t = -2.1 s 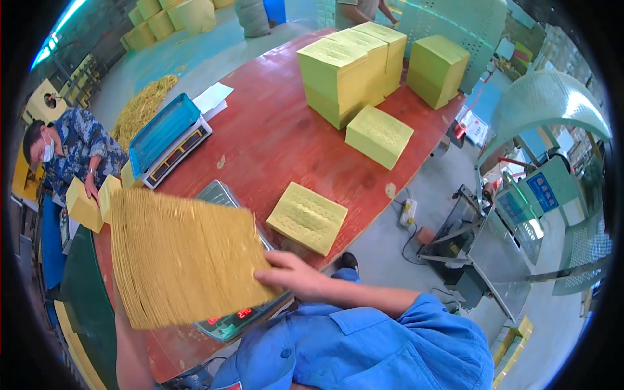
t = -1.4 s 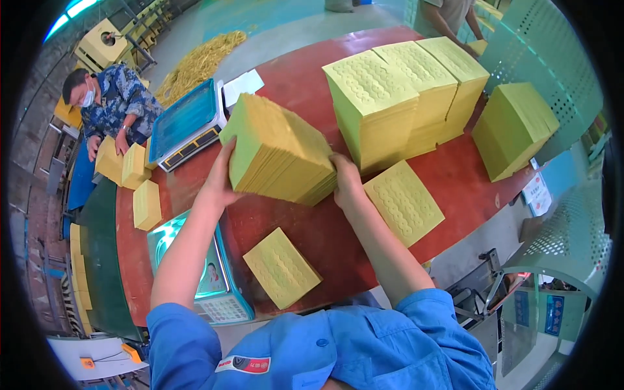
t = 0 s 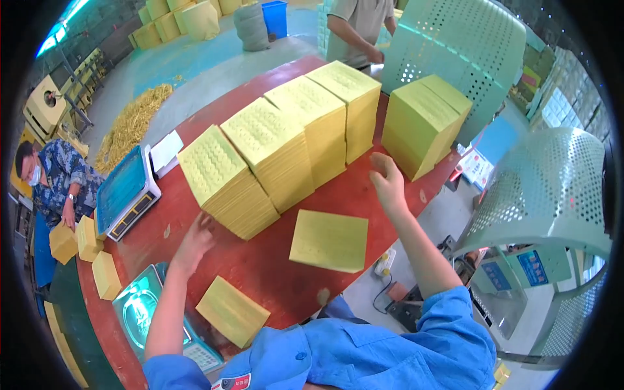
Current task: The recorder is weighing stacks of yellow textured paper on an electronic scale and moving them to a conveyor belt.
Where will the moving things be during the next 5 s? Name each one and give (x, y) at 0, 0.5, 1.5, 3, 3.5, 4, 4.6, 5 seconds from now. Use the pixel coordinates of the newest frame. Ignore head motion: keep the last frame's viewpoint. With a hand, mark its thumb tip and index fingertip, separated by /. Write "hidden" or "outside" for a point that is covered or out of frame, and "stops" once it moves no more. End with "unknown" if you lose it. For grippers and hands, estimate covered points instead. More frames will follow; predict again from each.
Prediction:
tall yellow paper stack: (226, 185) (218, 188) (250, 91) (253, 86) stops
row of three yellow paper stacks: (304, 132) (305, 125) (310, 67) (270, 63) stops
pair of tall yellow paper stacks: (425, 125) (425, 125) (425, 125) (422, 125) (364, 96) (347, 85) (331, 81) (331, 81)
short yellow paper stack: (330, 240) (330, 240) (330, 240) (330, 240) (330, 240) (330, 240) (322, 234) (297, 258)
left hand: (207, 227)/(207, 209) (252, 230)/(245, 222) (264, 117)/(247, 108) (415, 151)/(388, 149) (348, 111)/(341, 115) (312, 85)/(311, 96) (265, 301)/(274, 294) (265, 330)/(238, 309)
right hand: (370, 174)/(372, 155) (358, 147)/(362, 128) (340, 69)/(342, 67) (459, 137)/(449, 133) (405, 105)/(396, 103) (380, 85)/(377, 85) (341, 198)/(330, 189) (315, 254)/(312, 233)

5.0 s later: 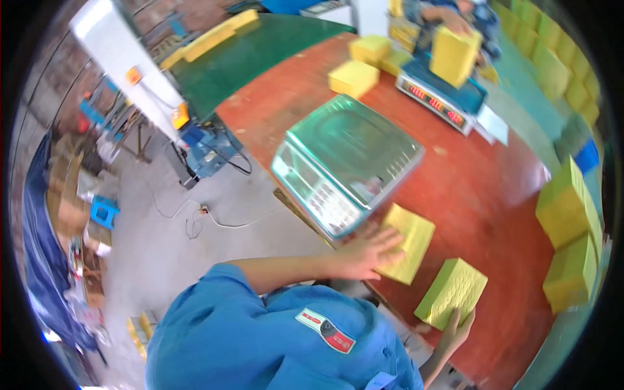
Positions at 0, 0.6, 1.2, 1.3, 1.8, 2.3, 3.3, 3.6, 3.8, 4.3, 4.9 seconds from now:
short yellow paper stack: (451, 294) (431, 259) stops
left hand: (377, 277)/(403, 251) (308, 225)/(315, 213) (185, 131)/(175, 119) (187, 131)/(180, 117) (182, 130)/(183, 120) stops
right hand: (458, 310)/(472, 302) (465, 263)/(482, 246) (237, 201)/(235, 187) (231, 189)/(231, 177) (270, 145)/(274, 134) (265, 146)/(271, 136) stops

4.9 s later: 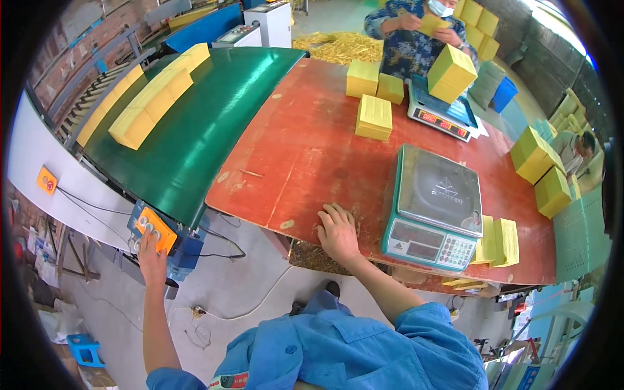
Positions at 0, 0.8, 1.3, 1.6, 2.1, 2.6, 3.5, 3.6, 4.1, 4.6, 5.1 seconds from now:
small yellow paper stack: (374, 117) (374, 117) (374, 117) (376, 115) (371, 118) (374, 116) (389, 115) stops
left hand: (160, 252)/(154, 234) (160, 254)/(154, 237) (156, 259)/(149, 244) (160, 252)/(148, 236) (159, 255)/(147, 239) (156, 260)/(147, 245) (164, 257)/(157, 240) (164, 256)/(157, 240) stops
right hand: (322, 228)/(323, 214) (338, 187)/(339, 173) (355, 135)/(353, 113) (348, 132)/(353, 117) (360, 104)/(364, 99) (356, 121)/(361, 108) (291, 157)/(293, 137) (295, 173)/(296, 153) (327, 216)/(328, 201) stops

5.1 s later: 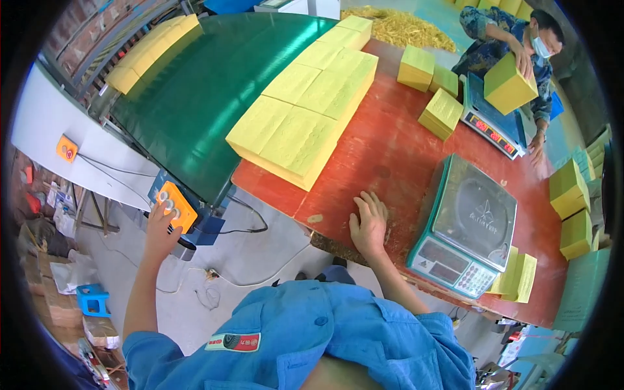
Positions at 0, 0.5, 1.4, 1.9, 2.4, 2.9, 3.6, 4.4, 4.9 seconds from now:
yellow paper block: (302, 151) (304, 152) (484, 206) (501, 211) (499, 234) stops
yellow paper block: (331, 101) (331, 101) (331, 101) (331, 101) (345, 120) (338, 206) (316, 234) (535, 195) (530, 195)
left hand: (176, 229)/(173, 212) (313, 151)/(310, 126) (443, 189)/(458, 181) (404, 174)/(404, 187) (341, 136)/(336, 103) (283, 218)/(278, 196) (293, 248)/(302, 233) (540, 179)/(520, 163) (535, 185)/(512, 169)
right hand: (355, 216)/(359, 200) (344, 238)/(345, 223) (452, 253)/(503, 223) (488, 243)/(507, 211) (422, 258)/(436, 227) (358, 216)/(368, 198) (364, 253)/(362, 243) (539, 206)/(530, 192) (532, 210)/(525, 196)

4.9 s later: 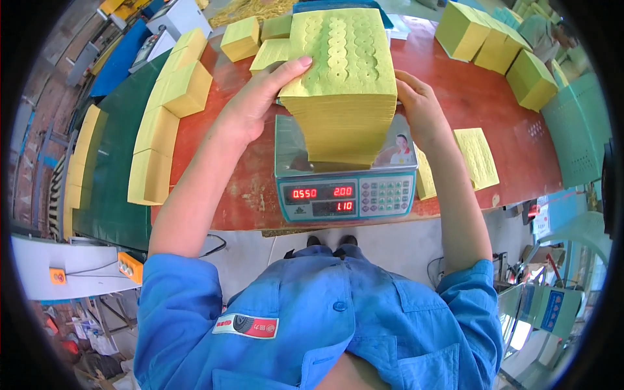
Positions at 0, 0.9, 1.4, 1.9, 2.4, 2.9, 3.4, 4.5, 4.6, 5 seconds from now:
yellow paper block: (341, 144) (341, 144) (341, 144) (341, 144) (333, 115) (365, 144) (480, 108) (510, 93) (510, 91) (509, 80)
yellow paper block: (339, 68) (339, 89) (339, 89) (339, 89) (320, 59) (340, 97) (469, 71) (518, 67) stops
left hand: (310, 56)/(313, 61) (185, 123)/(203, 117) (185, 178)/(197, 172) (211, 139)/(228, 131) (297, 25)/(306, 35) (305, 69)/(315, 79) (413, 38)/(416, 50) (514, 60)/(499, 60) (513, 58)/(501, 59) (499, 76)/(478, 61)
right hand: (390, 80)/(377, 72) (448, 125)/(425, 113) (451, 192)/(432, 180) (461, 207)/(445, 195) (356, 62)/(347, 63) (387, 177)/(373, 173) (491, 135)/(475, 132) (504, 102)/(502, 104) stops

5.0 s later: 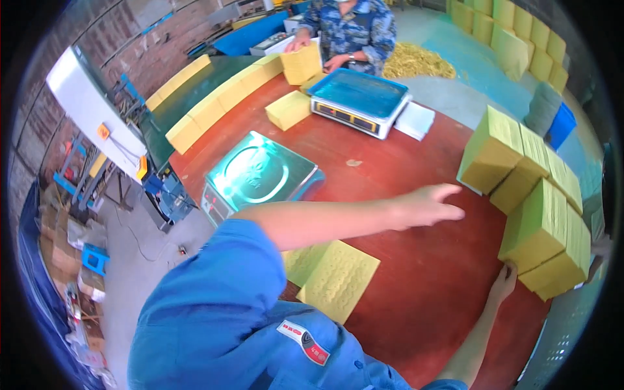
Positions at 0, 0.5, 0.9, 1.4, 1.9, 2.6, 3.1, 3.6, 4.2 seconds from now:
yellow paper block: (183, 134) (183, 134) (193, 136) (191, 168) (186, 175) (252, 163) (246, 166) stops
yellow paper block: (207, 112) (207, 112) (207, 112) (207, 112) (207, 112) (207, 112) (221, 119) (206, 179) (192, 193)
left hand: (458, 213)/(456, 187) (185, 151)/(187, 155) (179, 123)/(178, 124) (185, 152)/(188, 153) (180, 169)/(195, 168) (225, 142)/(237, 144) (214, 107)/(213, 113) (200, 156)/(205, 136) (175, 189)/(185, 184)
right hand: (506, 268)/(509, 263) (469, 254)/(467, 245) (211, 225)/(208, 221) (189, 212)/(197, 211) (170, 203)/(178, 182) (242, 182)/(250, 163) (184, 172)/(193, 160) (198, 170)/(211, 160) (186, 194)/(202, 185)

